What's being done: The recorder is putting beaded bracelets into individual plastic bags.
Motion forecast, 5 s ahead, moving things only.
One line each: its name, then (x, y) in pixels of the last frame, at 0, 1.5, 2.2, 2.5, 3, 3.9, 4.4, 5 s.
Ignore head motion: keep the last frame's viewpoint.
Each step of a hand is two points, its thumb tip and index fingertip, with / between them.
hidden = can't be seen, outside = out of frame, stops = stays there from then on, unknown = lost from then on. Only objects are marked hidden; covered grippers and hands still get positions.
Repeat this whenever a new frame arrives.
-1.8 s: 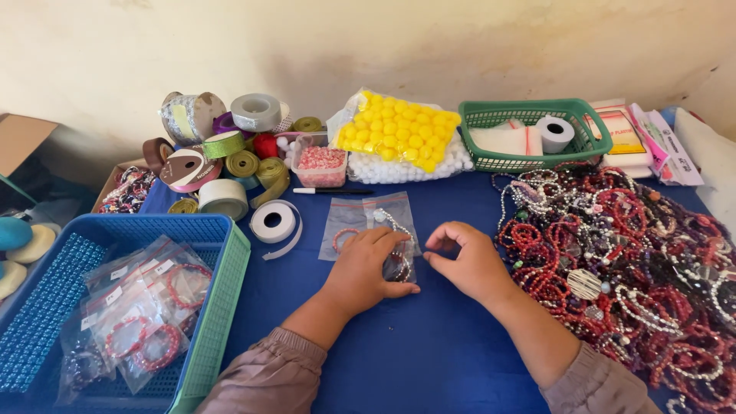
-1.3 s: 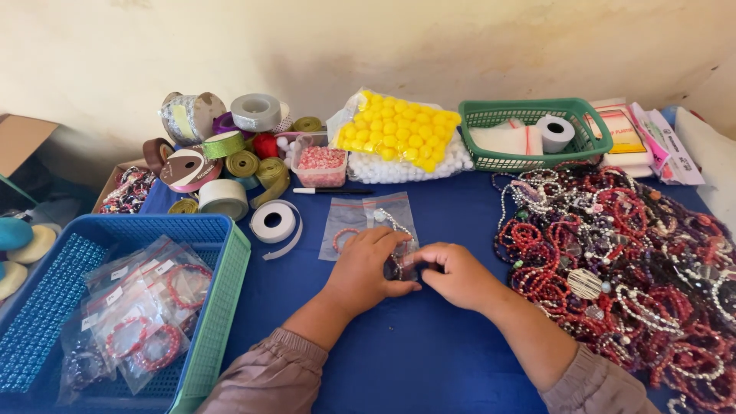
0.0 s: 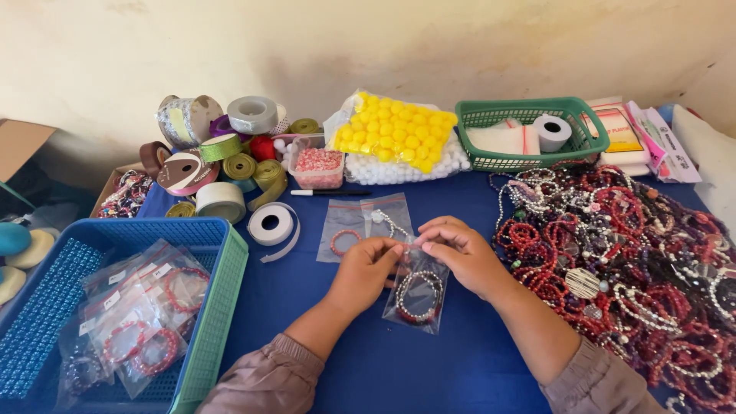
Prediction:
silver and dark red beaded bracelet: (419, 297) (405, 303) (408, 293) (412, 294) (413, 304) (410, 300) (409, 289) (404, 302)
small clear zip bag: (417, 287) (405, 296) (409, 280) (412, 281) (413, 294) (411, 292) (410, 279) (405, 291)
left hand: (400, 249)/(407, 249) (409, 258)/(397, 247) (402, 252)/(397, 244) (406, 255)/(403, 246) (415, 267)/(420, 266) (411, 260)/(418, 260) (410, 261)/(410, 252) (404, 259)/(410, 257)
right hand: (427, 247)/(419, 246) (420, 261)/(423, 266) (434, 239)/(433, 229) (433, 241)/(432, 229) (421, 255)/(413, 243) (425, 267)/(423, 266) (435, 244)/(436, 234) (425, 251)/(423, 252)

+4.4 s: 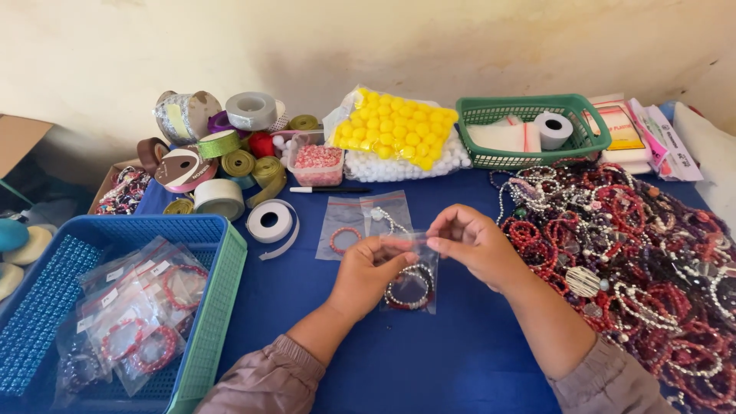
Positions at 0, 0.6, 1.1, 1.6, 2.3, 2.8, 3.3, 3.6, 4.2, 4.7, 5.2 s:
silver and dark red beaded bracelet: (409, 286) (404, 299) (398, 299) (396, 298) (400, 295) (402, 298) (406, 297) (406, 298) (411, 298) (416, 297) (419, 300)
small clear zip bag: (411, 276) (406, 288) (400, 289) (398, 290) (401, 287) (403, 289) (406, 288) (407, 289) (411, 289) (416, 287) (418, 291)
right hand: (436, 242)/(437, 231) (426, 248)/(423, 250) (422, 249)/(419, 249) stops

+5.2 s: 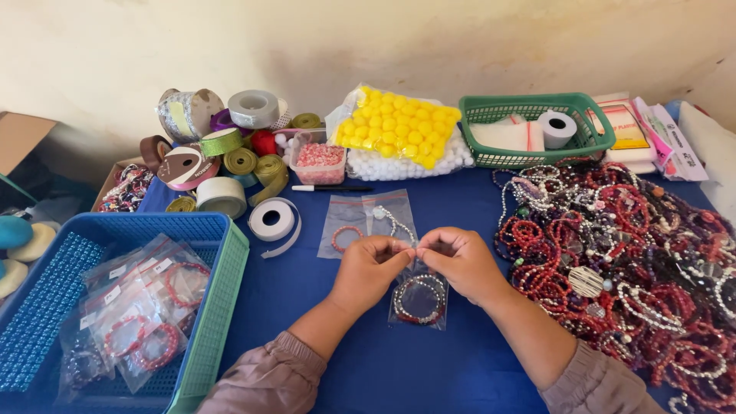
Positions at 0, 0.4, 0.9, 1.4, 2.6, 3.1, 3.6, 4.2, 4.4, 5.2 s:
silver and dark red beaded bracelet: (420, 299) (424, 299) (426, 301) (427, 298) (416, 242) (405, 250) (400, 249) (428, 251) stops
small clear zip bag: (419, 290) (423, 289) (425, 291) (426, 289) (417, 232) (404, 240) (402, 239) (431, 247) stops
left hand: (411, 255)/(412, 253) (409, 254)/(410, 252) (411, 256)/(411, 256) (409, 254)/(409, 254) (389, 251)/(378, 214) (394, 269)/(391, 231) (392, 266)/(383, 223) (484, 202)/(476, 186) (507, 158)/(504, 146) (510, 152)/(514, 137)
right hand: (421, 253)/(419, 253) (421, 252)/(418, 248) (421, 254)/(419, 254) (418, 254)/(415, 250) (424, 221)/(430, 200) (411, 231)/(424, 195) (407, 242)/(407, 227) (502, 184)/(509, 179) (534, 157)/(542, 154) (531, 157)/(537, 157)

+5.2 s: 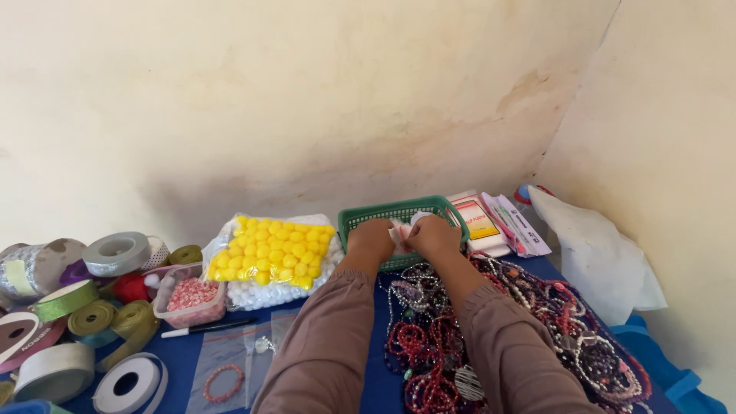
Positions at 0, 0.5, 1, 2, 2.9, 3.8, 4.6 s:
small clear zip bag: (398, 235) (398, 235) (397, 224) (286, 403) outside outside outside
left hand: (388, 243)/(392, 228) (383, 236)/(388, 227) (387, 217)/(383, 218) (284, 379)/(281, 375) outside/(280, 404) (288, 407)/(282, 409) (280, 402)/(279, 403)
right hand: (408, 244)/(413, 243) (407, 240)/(410, 235) (408, 223)/(411, 223) (319, 366)/(319, 369) (311, 388)/(309, 387) (299, 402)/(300, 401) (304, 395)/(303, 394)

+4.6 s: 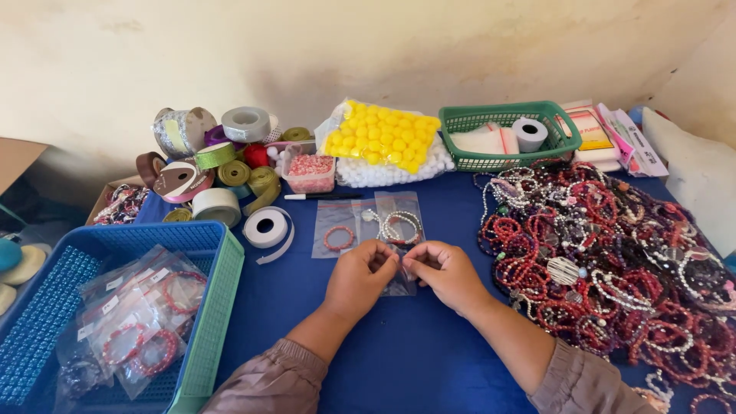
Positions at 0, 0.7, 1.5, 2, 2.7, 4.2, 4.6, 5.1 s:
left hand: (397, 258)/(394, 260) (400, 269)/(395, 269) (399, 268)/(392, 271) (390, 250)/(395, 239) (383, 251)/(393, 244) (410, 283)/(399, 246) (402, 284)/(392, 241) (412, 305)/(398, 238)
right hand: (408, 262)/(406, 263) (405, 268)/(409, 257) (406, 266)/(404, 264) (404, 268)/(399, 260) (402, 271)/(394, 251) (408, 259)/(402, 254) (407, 264)/(404, 254) (413, 255)/(423, 265)

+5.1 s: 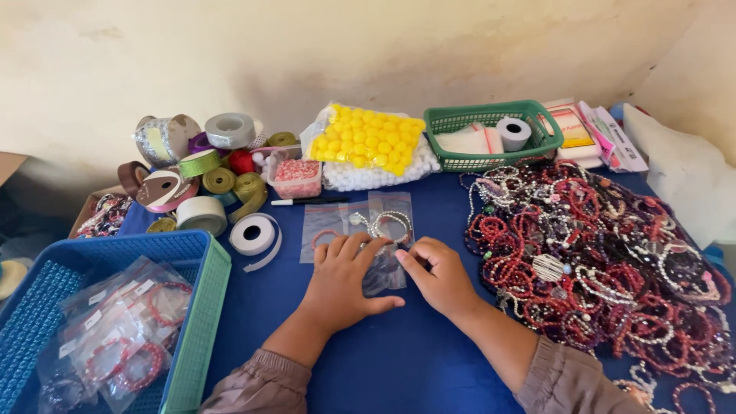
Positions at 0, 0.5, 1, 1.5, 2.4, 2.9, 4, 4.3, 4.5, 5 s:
thin bracelet with white and dark beads: hidden hidden hidden hidden (545, 196) (537, 186) (459, 215) (417, 234) (394, 251) (378, 283)
left hand: (400, 306)/(384, 240) (424, 294)/(405, 238) (460, 274)/(453, 235) (503, 242)/(505, 233) (535, 205)/(535, 197) (539, 190)/(538, 184) (453, 225)/(447, 215) (402, 247)/(401, 236) (393, 264)/(388, 253) (377, 261)/(379, 261)
right hand: (400, 256)/(410, 266) (411, 242)/(420, 247) (461, 237)/(466, 235) (549, 203)/(555, 194) (551, 204)/(554, 202) (547, 189)/(548, 188) (477, 220)/(472, 206) (435, 240)/(429, 217) (410, 247)/(415, 231) (386, 259)/(380, 253)

